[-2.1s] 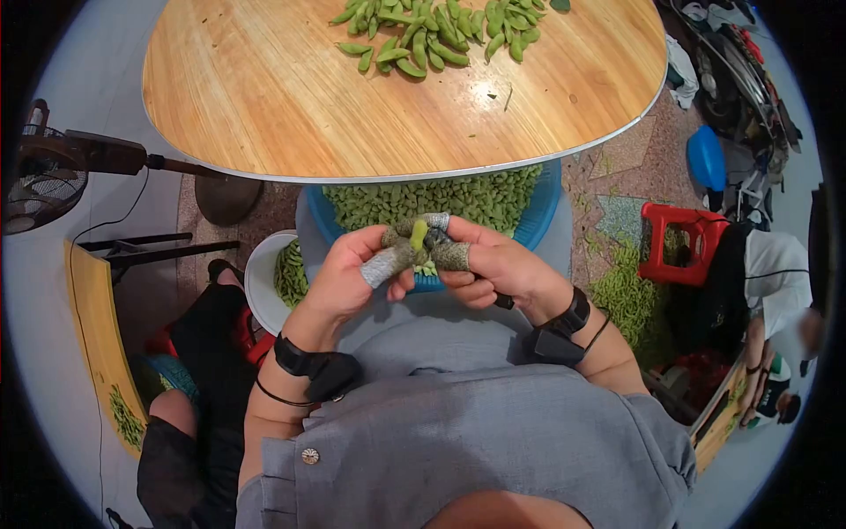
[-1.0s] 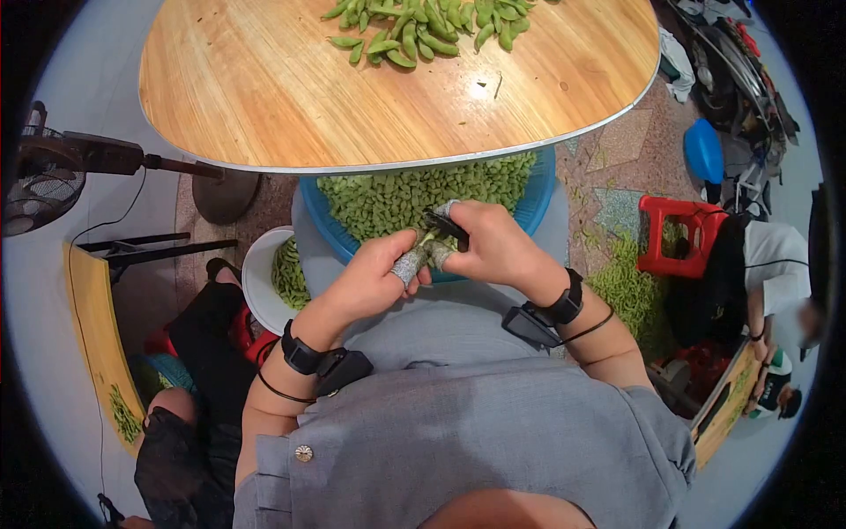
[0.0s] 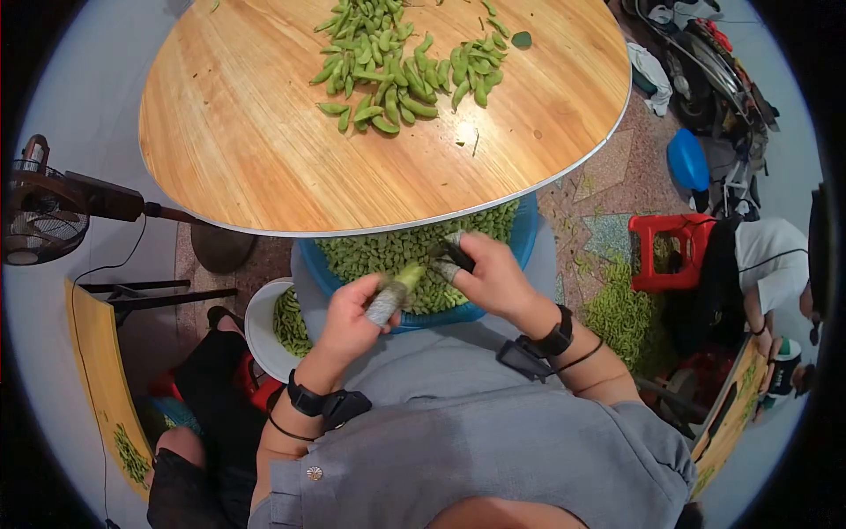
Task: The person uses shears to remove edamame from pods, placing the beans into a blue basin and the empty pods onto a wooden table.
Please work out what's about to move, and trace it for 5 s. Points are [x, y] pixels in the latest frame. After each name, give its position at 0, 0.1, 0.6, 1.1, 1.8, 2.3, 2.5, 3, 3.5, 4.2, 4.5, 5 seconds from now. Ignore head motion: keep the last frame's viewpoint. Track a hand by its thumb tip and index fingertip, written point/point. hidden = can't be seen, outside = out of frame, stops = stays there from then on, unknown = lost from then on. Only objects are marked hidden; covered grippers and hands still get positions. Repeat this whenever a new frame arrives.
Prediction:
small black shears: [455, 254] [456, 241] [458, 132] [473, 249] [444, 280] [438, 279] [440, 294] [437, 277] [441, 272] [427, 271] [444, 248] [389, 122]
green edamame pod: [410, 275] [374, 278] hidden hidden hidden hidden hidden hidden hidden hidden hidden hidden
green edamame pod: [419, 107] [419, 107] [423, 127] [427, 264] [414, 266] [414, 272] [417, 287] [411, 272] [421, 288] [419, 289] [413, 282] hidden
left hand: [396, 293]/[402, 296] [365, 297]/[370, 299] [312, 313]/[310, 306] [409, 275]/[412, 274] [413, 292]/[412, 303] [404, 299]/[400, 290] [408, 305]/[411, 314] [401, 299]/[395, 289] [401, 317]/[418, 310] [400, 315]/[414, 313] [387, 313]/[402, 303] [269, 344]/[260, 321]
right hand: [448, 260]/[453, 252] [453, 250]/[452, 236] [451, 139]/[452, 123] [457, 279]/[443, 259] [453, 303]/[432, 292] [443, 294]/[410, 274] [455, 306]/[417, 288] [439, 284]/[418, 262] [428, 293]/[433, 260] [431, 297]/[436, 274] [445, 262]/[447, 248] [395, 137]/[409, 126]

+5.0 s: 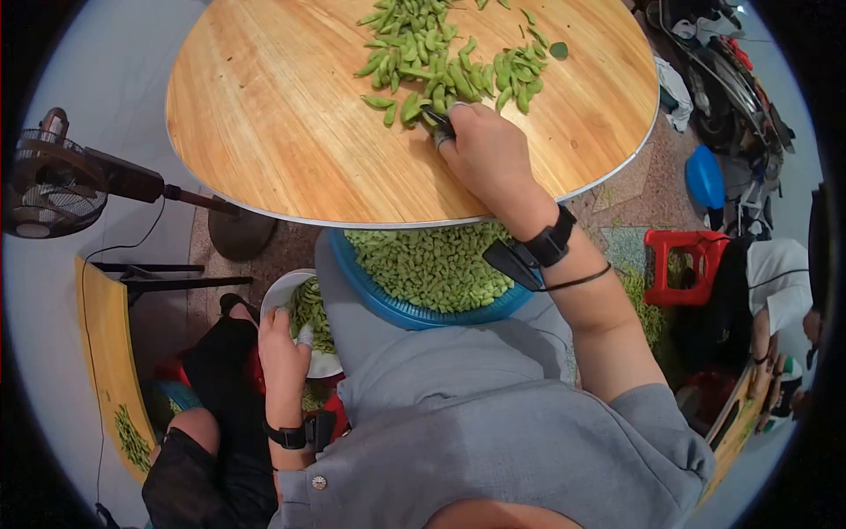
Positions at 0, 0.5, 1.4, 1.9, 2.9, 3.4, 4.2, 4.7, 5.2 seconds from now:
small black shears: [438, 120] [450, 131] [486, 258] [481, 264] [455, 268] [467, 256] [428, 106] [484, 248] [472, 269]
green edamame pod: [428, 120] [436, 128] [439, 233] [449, 246] [430, 256] [439, 267] hidden hidden hidden
green edamame pod: [414, 112] [414, 112] [414, 112] [414, 112] [414, 112] [414, 112] [414, 113] [446, 256] [440, 258]
left hand: [293, 333]/[285, 310] [426, 259]/[427, 247] [443, 255]/[454, 244] [442, 278]/[448, 276] [417, 278]/[415, 272] [423, 293]/[428, 289] [325, 329]/[314, 321] [425, 275]/[429, 249] [433, 276]/[443, 271]
right hand: [443, 135]/[457, 126] [446, 147]/[463, 136] [481, 278]/[485, 264] [484, 288]/[462, 264] [455, 283]/[438, 271] [456, 272]/[465, 253] [433, 117]/[438, 102] [470, 271]/[463, 248] [477, 288]/[457, 262]

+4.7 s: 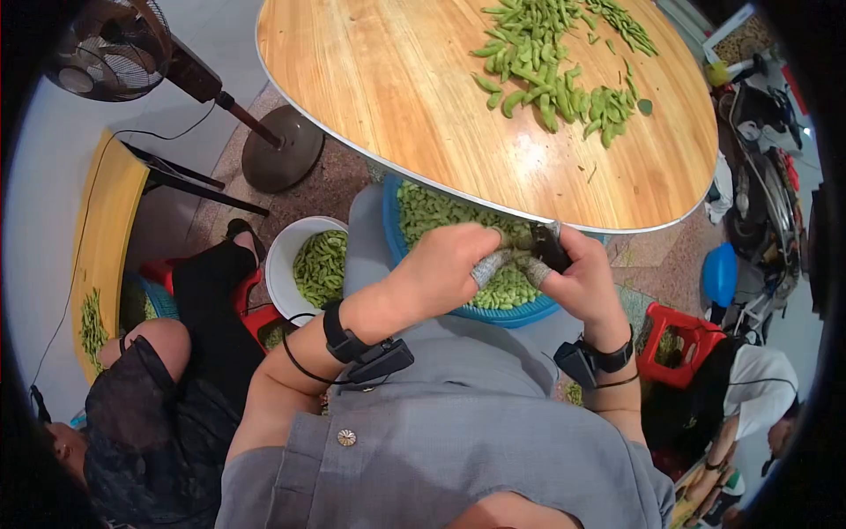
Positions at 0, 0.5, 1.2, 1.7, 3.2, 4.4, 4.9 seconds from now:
small black shears: [549, 246] [529, 263] [524, 262] [519, 265] [569, 145] [538, 254] [521, 265]
green edamame pod: [516, 241] [505, 243] [503, 252] [496, 253] hidden hidden hidden
green edamame pod: [551, 118] [551, 118] [551, 118] [551, 118] [552, 120] [505, 235] [488, 256]
left hand: [491, 252]/[503, 229] [494, 256]/[502, 255] [494, 255]/[492, 264] [478, 263]/[482, 268] [432, 243]/[438, 225] [500, 253]/[502, 253] [488, 266]/[487, 257]
right hand: [530, 263]/[530, 240] [529, 281]/[517, 251] [522, 284]/[504, 258] [506, 276]/[497, 253] [559, 159]/[569, 152] [534, 274]/[522, 237] [520, 278]/[501, 255]

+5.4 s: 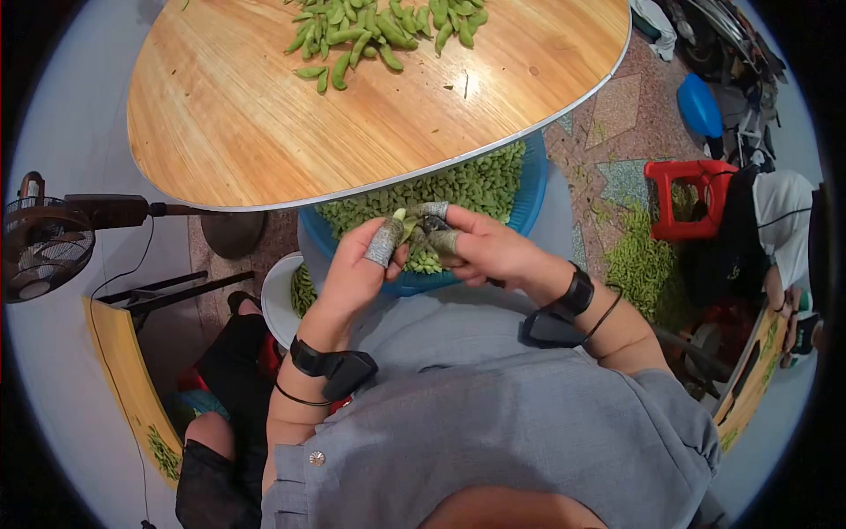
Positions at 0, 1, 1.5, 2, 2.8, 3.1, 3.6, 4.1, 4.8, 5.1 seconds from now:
small black shears: [435, 226] [439, 233] [434, 224] [452, 192] [446, 217] [481, 24] [458, 232] [437, 220] [436, 250] [438, 248]
green edamame pod: [402, 221] [422, 261] [411, 241] [422, 225] [360, 244] hidden hidden hidden hidden hidden
green edamame pod: [465, 34] [465, 34] [465, 34] [465, 34] [465, 34] [467, 33] [428, 235] [416, 250] [409, 238] [412, 241]
left hand: [400, 243]/[403, 242] [418, 271]/[426, 281] [400, 251]/[402, 247] [403, 237]/[413, 238] [343, 260]/[346, 255] [276, 314]/[271, 313] [401, 232]/[410, 230] [410, 270]/[419, 266] [401, 263]/[408, 261] [402, 265]/[401, 259]
right hand: [438, 244]/[413, 224] [436, 252]/[439, 244] [429, 244]/[431, 222] [443, 206]/[434, 197] [435, 223]/[440, 213] [469, 38]/[491, 37] [458, 251]/[444, 234] [434, 240]/[426, 225] [441, 266]/[419, 241] [446, 268]/[418, 242]

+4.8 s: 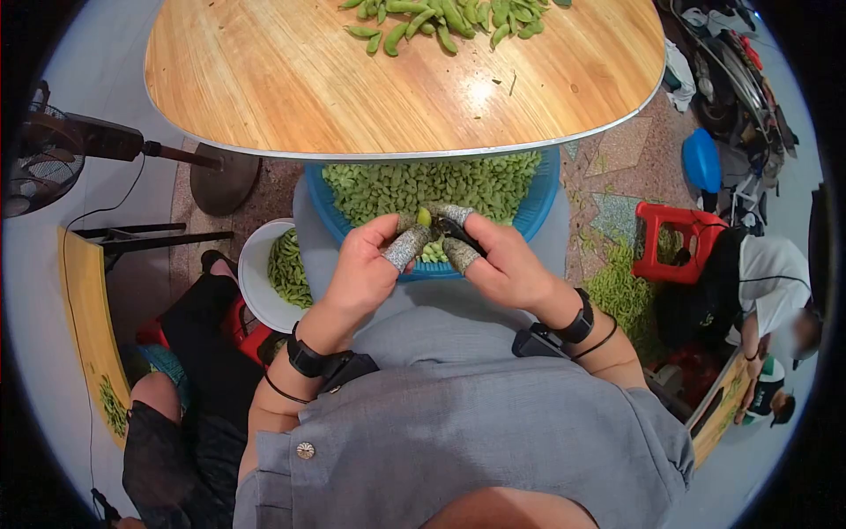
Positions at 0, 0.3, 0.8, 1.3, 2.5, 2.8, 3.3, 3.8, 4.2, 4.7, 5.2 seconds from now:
small black shears: [456, 233] [458, 231] [451, 226] [465, 216] [517, 183] [486, 203] [490, 202] [478, 209] [470, 217] [465, 212] [481, 198]
green edamame pod: [447, 40] [447, 40] [447, 40] [447, 40] [467, 196] [438, 188] [450, 202] [447, 208] [439, 218] [427, 214] [426, 223]
left hand: [416, 240]/[424, 239] [416, 243]/[416, 236] [420, 230]/[423, 232] [406, 237]/[416, 239] [440, 217]/[456, 219] [430, 212]/[441, 208] [446, 222]/[450, 212] [435, 222]/[433, 210] [437, 228]/[428, 217] [426, 225]/[434, 220] [422, 245]/[431, 251]
right hand: [458, 250]/[440, 221] [462, 252]/[439, 221] [455, 254]/[417, 220] [454, 236]/[436, 215] [493, 207]/[477, 174] [492, 227]/[454, 191] [499, 231]/[459, 187] [484, 228]/[453, 200] [476, 236]/[453, 218] [468, 228]/[444, 207] [466, 212]/[478, 209]

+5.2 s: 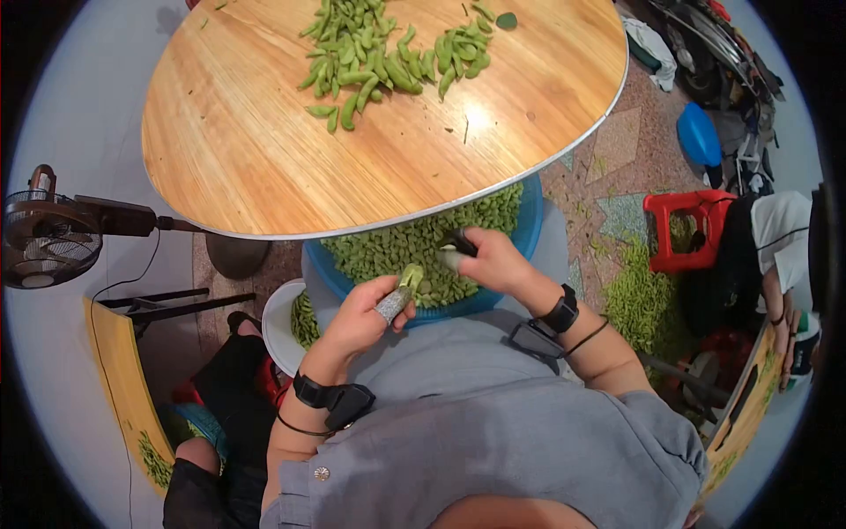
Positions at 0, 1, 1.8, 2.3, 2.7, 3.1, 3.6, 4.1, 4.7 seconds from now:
small black shears: [461, 243] [464, 197] [448, 212] [439, 256] [431, 264] [435, 260] [447, 263] [447, 257] [453, 242]
green edamame pod: [411, 278] [369, 276] hidden hidden hidden hidden hidden hidden hidden
green edamame pod: [446, 82] [446, 82] [427, 228] [414, 242] [412, 259] [410, 249] [424, 275] [409, 276] [398, 277]
left hand: [407, 299]/[416, 304] [355, 295]/[351, 293] [415, 258]/[427, 253] [402, 274]/[399, 263] [400, 281]/[405, 280] [395, 273]/[398, 272] [410, 299]/[417, 304] [398, 292]/[402, 292] [383, 295]/[385, 296]
right hand: [449, 260]/[461, 254] [452, 211]/[461, 194] [435, 238]/[418, 229] [446, 278]/[420, 261] [439, 279]/[413, 264] [439, 279]/[415, 261] [439, 276]/[445, 265] [450, 269]/[451, 248] [450, 257]/[452, 240]

